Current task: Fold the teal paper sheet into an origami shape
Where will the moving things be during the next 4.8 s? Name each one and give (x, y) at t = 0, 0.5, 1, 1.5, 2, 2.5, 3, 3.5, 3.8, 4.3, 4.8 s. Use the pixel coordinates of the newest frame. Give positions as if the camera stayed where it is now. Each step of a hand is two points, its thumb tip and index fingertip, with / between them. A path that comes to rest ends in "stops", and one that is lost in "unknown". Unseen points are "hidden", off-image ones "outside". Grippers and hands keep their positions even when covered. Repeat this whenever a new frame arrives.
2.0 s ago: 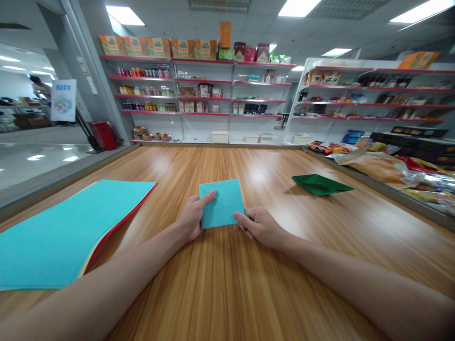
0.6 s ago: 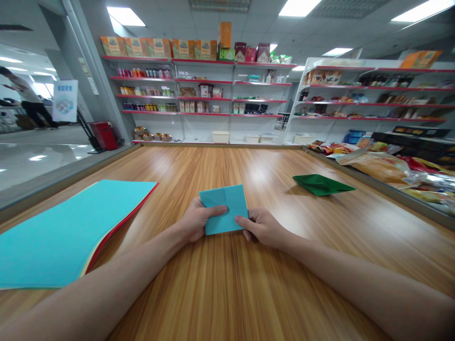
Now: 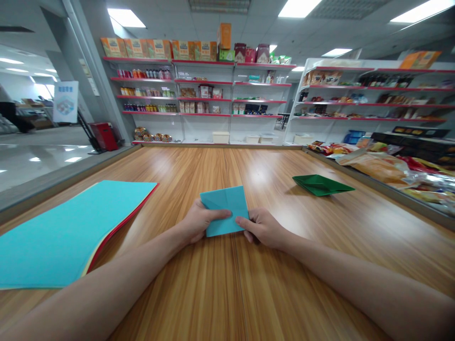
folded teal paper square: (225, 211) (224, 209) (223, 207) (221, 209) (225, 211) (227, 223) (234, 216) (233, 212) (236, 204) (229, 212) (229, 218)
left hand: (231, 213)/(229, 205) (229, 208)/(224, 202) (220, 196)/(218, 195) (208, 188)/(208, 191) (220, 197)/(221, 199) (222, 202)/(228, 215) (225, 213)/(228, 218) (219, 204)/(225, 210) (221, 209)/(228, 208) (225, 216)/(231, 203) (226, 226)/(233, 209)
right hand: (237, 219)/(251, 241) (235, 218)/(251, 241) (233, 217)/(241, 237) (231, 220)/(241, 241) (236, 216)/(243, 235) (240, 209)/(245, 223) (245, 204)/(246, 215) (247, 200)/(247, 214) (249, 197)/(249, 210) (238, 215)/(237, 222) (239, 222)/(236, 225)

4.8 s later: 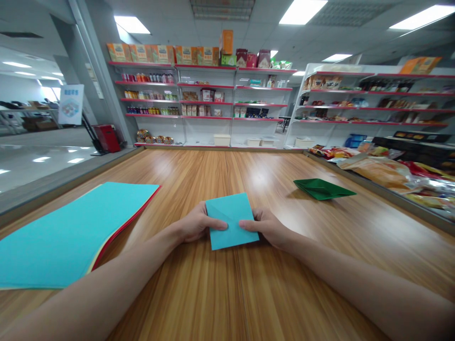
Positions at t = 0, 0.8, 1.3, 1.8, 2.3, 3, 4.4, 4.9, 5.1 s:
folded teal paper square: (232, 221) (230, 196) (232, 201) (240, 222) (235, 227) (240, 237) (235, 221) (232, 214) (232, 215)
left hand: (228, 228)/(235, 212) (228, 207)/(226, 204) (224, 204)/(220, 210) (234, 216)/(232, 215) (233, 210)/(223, 224) (237, 220)/(228, 227) (229, 209)/(231, 208) (225, 203)/(228, 203) (225, 203)/(227, 204)
right hand: (241, 224)/(238, 228) (244, 209)/(242, 219) (242, 216)/(242, 231) (243, 213)/(244, 223) (243, 219)/(246, 229) (247, 212)/(248, 226) (239, 224)/(239, 227) (239, 224)/(242, 238) (238, 226)/(243, 241)

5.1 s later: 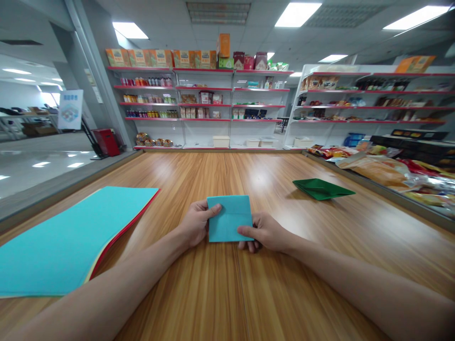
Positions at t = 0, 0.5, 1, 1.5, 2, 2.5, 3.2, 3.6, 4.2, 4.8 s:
folded teal paper square: (230, 219) (228, 215) (227, 214) (229, 213) (230, 216) (233, 208) (232, 210) (234, 205) (232, 207) (229, 223)
left hand: (223, 206)/(225, 208) (221, 203)/(224, 204) (220, 211)/(213, 206) (223, 202)/(226, 199) (224, 207)/(224, 203) (231, 216)/(233, 211) (228, 212)/(232, 214) (233, 224)/(229, 226) (229, 228)/(227, 228) (225, 209)/(228, 212)
right hand: (237, 230)/(242, 244) (236, 233)/(247, 254) (241, 213)/(237, 211) (242, 214)/(240, 211) (238, 226)/(244, 236) (242, 218)/(247, 233) (242, 220)/(247, 233) (243, 216)/(247, 228) (242, 219)/(246, 232) (241, 230)/(257, 246)

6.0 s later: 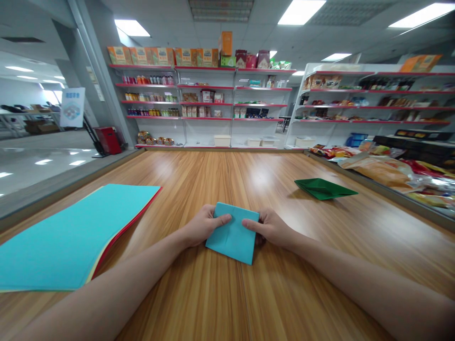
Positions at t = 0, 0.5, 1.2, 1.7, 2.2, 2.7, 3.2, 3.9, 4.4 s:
folded teal paper square: (233, 232) (234, 236) (232, 221) (231, 219) (230, 219) (229, 232) (228, 244) (231, 242) (239, 239)
left hand: (233, 218)/(235, 223) (237, 226)/(240, 223) (230, 211)/(234, 209) (230, 208)/(232, 208) (228, 208)/(231, 208) (229, 207)/(226, 219) (233, 215)/(226, 229) (235, 217)/(230, 229) (235, 224)/(236, 227)
right hand: (243, 222)/(254, 237) (243, 224)/(256, 236) (241, 229)/(250, 239) (240, 234)/(252, 253) (240, 234)/(256, 254) (242, 224)/(251, 241) (244, 228)/(252, 242) (240, 227)/(249, 236) (249, 228)/(258, 238)

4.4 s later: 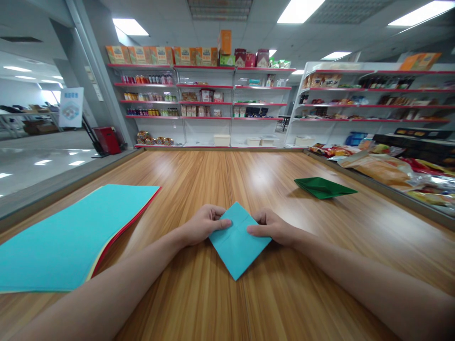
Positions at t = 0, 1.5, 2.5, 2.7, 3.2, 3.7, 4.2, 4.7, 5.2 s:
folded teal paper square: (238, 239) (240, 218) (238, 220) (238, 219) (231, 210) (232, 212) (233, 214) (233, 216) (234, 221)
left hand: (234, 224)/(236, 227) (233, 221)/(238, 216) (219, 196)/(215, 214) (226, 204)/(226, 217) (232, 213)/(234, 209) (230, 215)/(235, 208) (232, 215)/(237, 207) (229, 210)/(237, 206) (231, 211)/(238, 210)
right hand: (249, 228)/(257, 237) (249, 206)/(248, 220) (247, 208)/(246, 221) (248, 207)/(243, 218) (241, 217)/(246, 229) (244, 222)/(248, 231) (248, 207)/(245, 194) (247, 213)/(244, 192) (249, 213)/(239, 204)

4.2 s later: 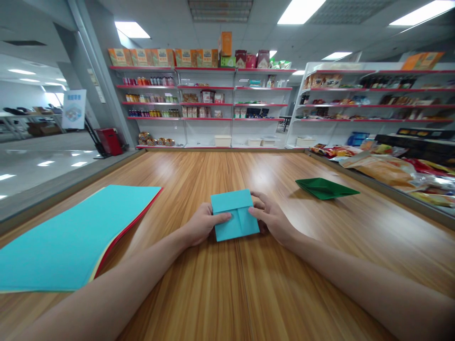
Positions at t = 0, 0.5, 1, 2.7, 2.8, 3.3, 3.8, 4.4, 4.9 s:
folded teal paper square: (235, 215) (235, 217) (235, 222) (235, 220) (235, 220) (233, 221) (234, 221) (233, 223) (228, 246)
left hand: (233, 216)/(238, 208) (231, 211)/(238, 207) (233, 212)/(239, 211) (221, 196)/(229, 209) (223, 197)/(229, 211) (221, 195)/(231, 198) (222, 196)/(229, 210) (220, 195)/(227, 212) (232, 213)/(237, 214)
right hand: (249, 208)/(246, 195) (248, 214)/(245, 193) (250, 214)/(240, 205) (245, 215)/(243, 222) (245, 215)/(243, 221) (244, 216)/(240, 219) (245, 214)/(239, 217) (246, 222)/(231, 205) (253, 239)/(237, 226)

